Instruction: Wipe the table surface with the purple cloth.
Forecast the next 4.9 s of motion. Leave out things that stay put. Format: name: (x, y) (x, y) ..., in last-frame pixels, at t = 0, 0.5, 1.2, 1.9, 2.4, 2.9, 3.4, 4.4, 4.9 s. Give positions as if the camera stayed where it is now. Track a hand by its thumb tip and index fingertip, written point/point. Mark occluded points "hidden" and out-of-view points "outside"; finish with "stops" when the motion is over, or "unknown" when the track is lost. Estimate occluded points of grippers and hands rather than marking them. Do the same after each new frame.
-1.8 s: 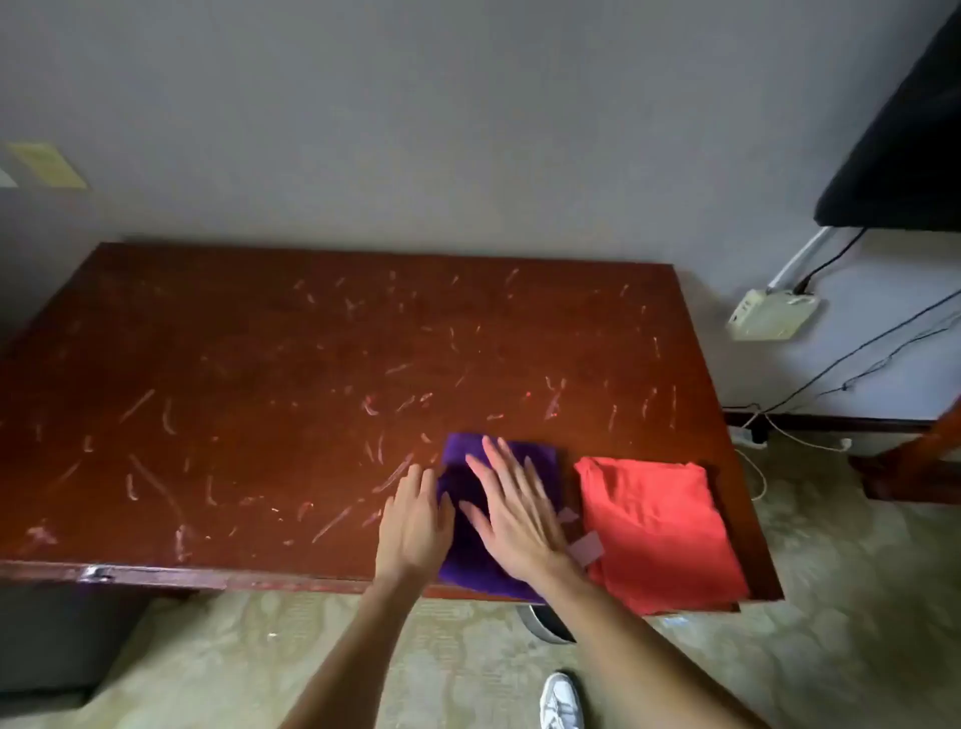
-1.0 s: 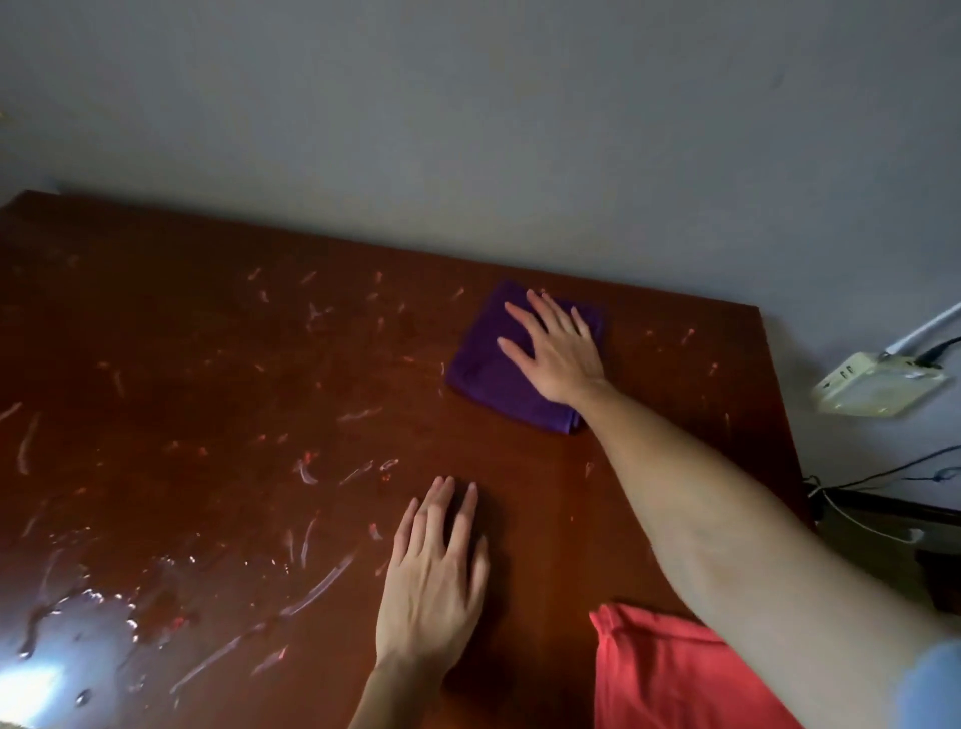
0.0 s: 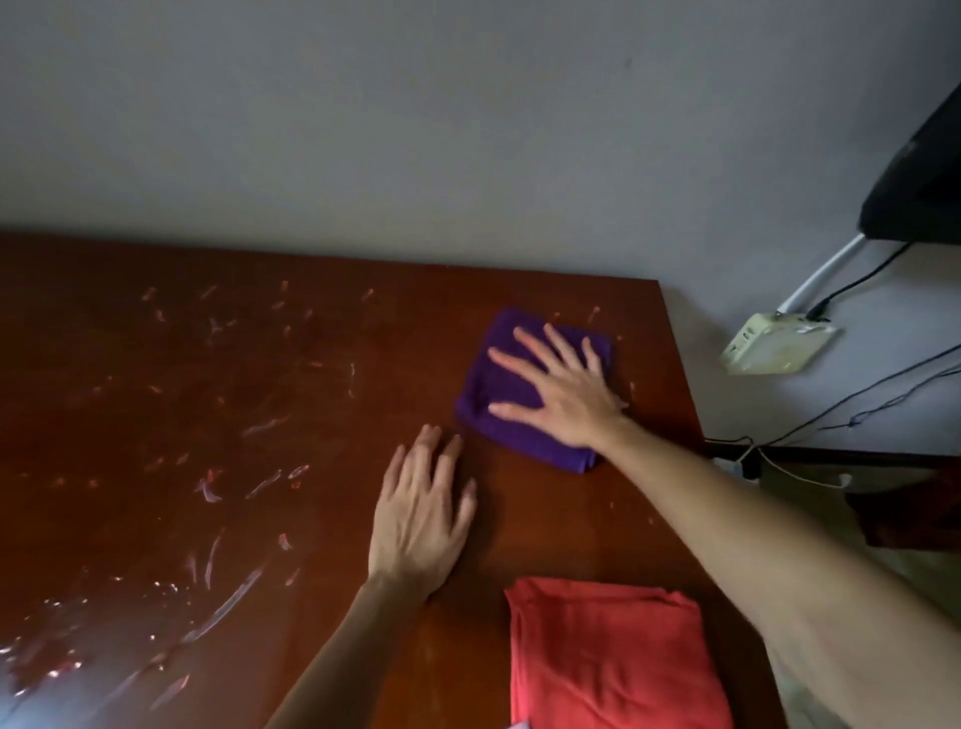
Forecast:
purple cloth: (538, 391) (581, 361) (633, 404) (539, 361) (305, 615) (294, 459) (355, 300) (134, 508) (264, 295)
left hand: (469, 481)/(455, 441) (474, 483)/(465, 434) (463, 489)/(460, 441) (457, 480)/(454, 433) (104, 726)/(117, 683) (95, 669)/(121, 604) (104, 673)/(137, 601) outside outside
right hand: (499, 403)/(497, 345) (538, 380)/(546, 323) (592, 420)/(593, 357) (481, 364)/(510, 312) (212, 658)/(271, 539) (220, 477)/(263, 402) (291, 300)/(334, 261) (35, 546)/(101, 451) (193, 297)/(245, 259)

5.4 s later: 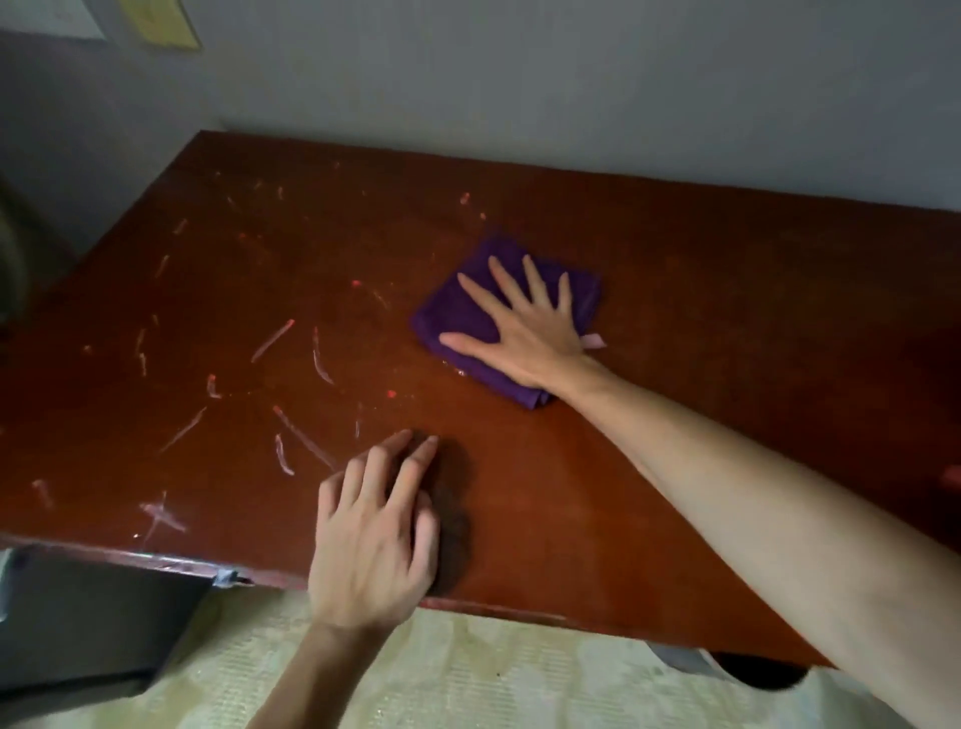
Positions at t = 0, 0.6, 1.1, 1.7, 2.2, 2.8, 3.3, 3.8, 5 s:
purple cloth: (509, 319) (417, 461) (460, 227) (415, 253) (253, 506) (321, 242) (347, 178) (162, 436) (254, 164)
left hand: (429, 501)/(432, 448) (270, 473)/(278, 441) (250, 470)/(269, 429) (241, 468)/(262, 421) (86, 475)/(105, 449) (65, 448)/(117, 413) (73, 458)/(126, 413) (15, 441)/(43, 423) (22, 391)/(63, 362)
right hand: (448, 335)/(466, 271) (341, 487)/(367, 392) (400, 228)/(428, 192) (357, 264)/(380, 215) (165, 565)/(202, 450) (266, 257)/(287, 213) (293, 185)/(320, 154) (83, 490)/(124, 392) (191, 166)/(228, 138)

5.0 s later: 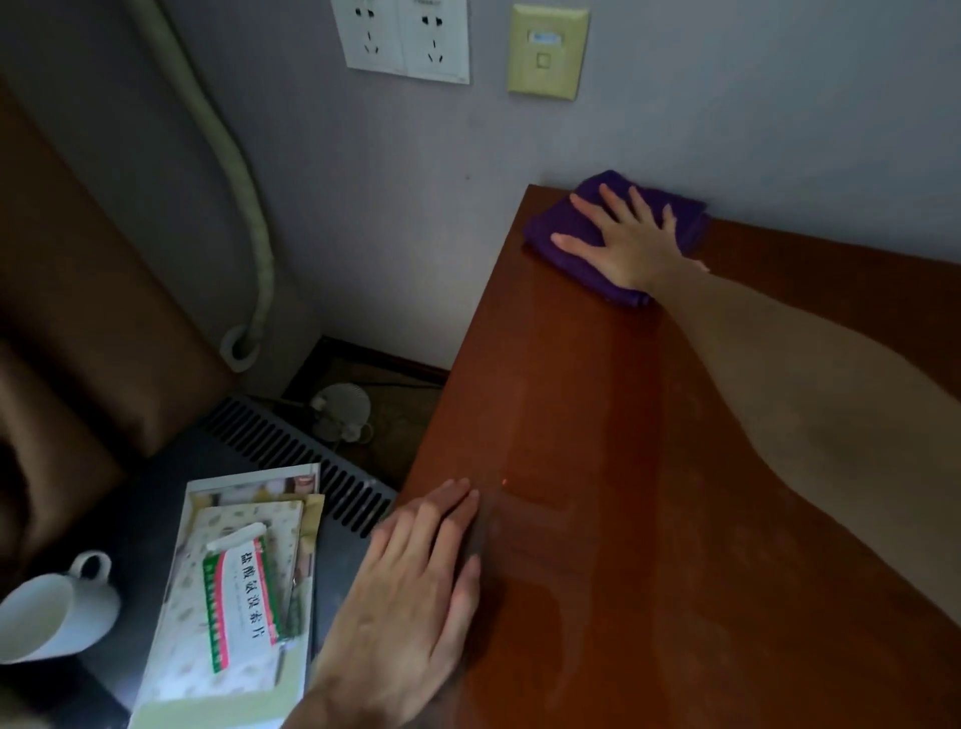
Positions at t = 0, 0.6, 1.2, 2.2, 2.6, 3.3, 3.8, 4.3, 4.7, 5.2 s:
purple cloth: (617, 236) (479, 588) (462, 652) (497, 609) (463, 672) (554, 303) (595, 248) (639, 716) (688, 517) (708, 258)
left hand: (479, 554)/(482, 498) (335, 555)/(342, 543) (446, 553)/(422, 484) (373, 723)/(385, 680) (314, 599)/(326, 571) (470, 463)/(464, 423) (483, 464)/(476, 425) (484, 558)/(480, 513) (545, 506)/(537, 462) (590, 493)/(582, 439)
right hand: (558, 237)/(576, 198) (375, 662)/(405, 520) (497, 580)/(565, 500) (474, 668)/(487, 602) (347, 677)/(399, 554) (498, 290)/(511, 242) (537, 235)/(557, 196) (531, 711)/(563, 567) (608, 514)/(622, 415) (654, 239)/(672, 200)

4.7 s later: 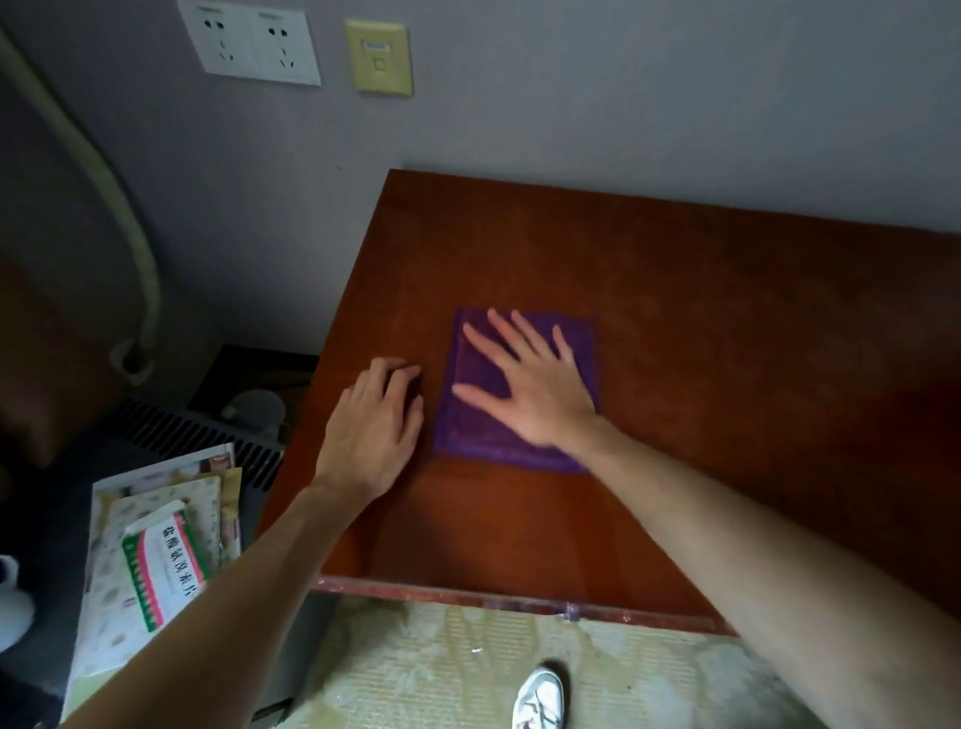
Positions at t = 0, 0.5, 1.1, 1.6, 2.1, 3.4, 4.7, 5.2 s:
purple cloth: (520, 389) (534, 215) (619, 487) (642, 377) (628, 232) (730, 302) (889, 483) (812, 268)
left hand: (415, 400)/(409, 374) (448, 386)/(443, 354) (472, 412)/(463, 387) (546, 381)/(532, 353) (552, 386)/(545, 357) (647, 396)/(629, 366) (788, 443)/(761, 407) (804, 414)/(772, 373)
right hand: (459, 393)/(469, 328) (489, 204)/(503, 174) (552, 492)/(568, 405) (589, 368)/(602, 311) (584, 223)/(599, 189) (690, 298)/(679, 254) (835, 484)/(822, 402) (773, 262)/(771, 224)

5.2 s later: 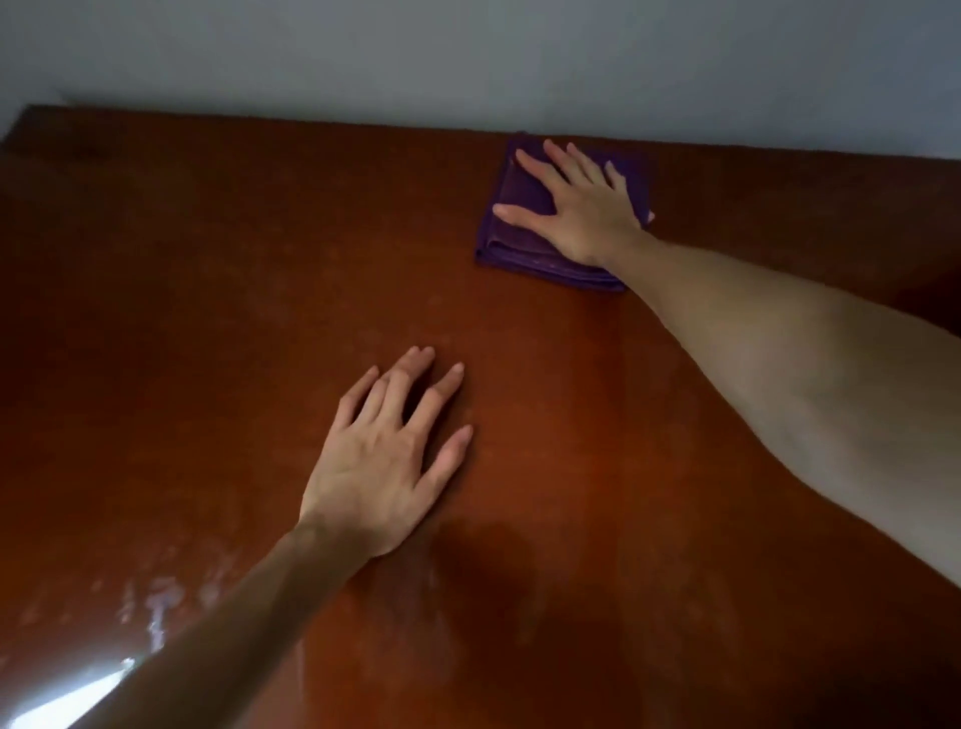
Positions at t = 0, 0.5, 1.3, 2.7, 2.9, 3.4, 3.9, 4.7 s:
purple cloth: (568, 212) (618, 343) (743, 336) (902, 359) (919, 270) (931, 254) (949, 384) (752, 287)
left hand: (464, 429)/(454, 368) (477, 434)/(460, 358) (704, 448)/(676, 382) (859, 400)/(819, 351) (867, 380)/(830, 330) (863, 378)/(836, 325) (702, 350)/(672, 318) (681, 348)/(666, 309)
right hand: (499, 207)/(524, 152) (563, 366)/(588, 277) (700, 350)/(710, 272) (905, 373)/(883, 291) (926, 263)/(893, 202) (932, 244)/(920, 188) (941, 393)/(917, 307) (730, 301)/(733, 225)

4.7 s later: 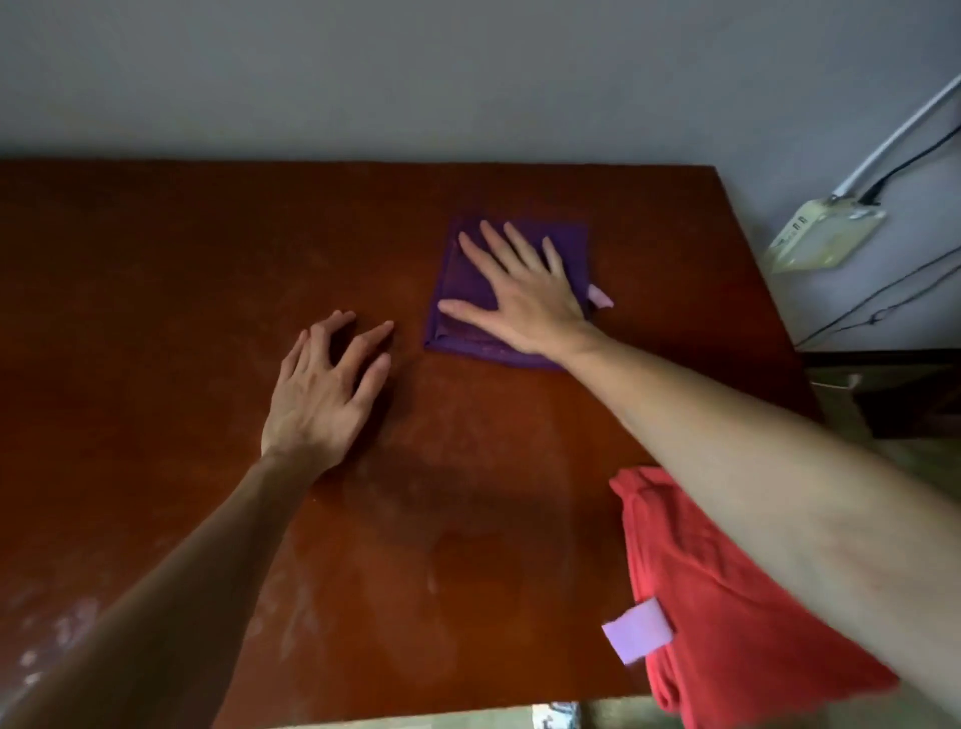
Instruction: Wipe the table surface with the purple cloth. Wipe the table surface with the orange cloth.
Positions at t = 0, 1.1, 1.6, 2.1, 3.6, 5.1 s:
purple cloth: (510, 292) (478, 556) stops
orange cloth: (743, 601) (699, 562) (666, 313) (652, 210) (541, 220) (408, 261)
left hand: (379, 356)/(384, 320) (582, 540)/(563, 506) (556, 381)/(530, 341) (553, 379)/(530, 338) (379, 396)/(382, 347) (227, 420)/(242, 365)
right hand: (445, 309)/(466, 239) (665, 601)/(668, 510) (637, 316)/(636, 262) (614, 203)/(616, 159) (478, 209)/(489, 170) (321, 268)/(332, 216)

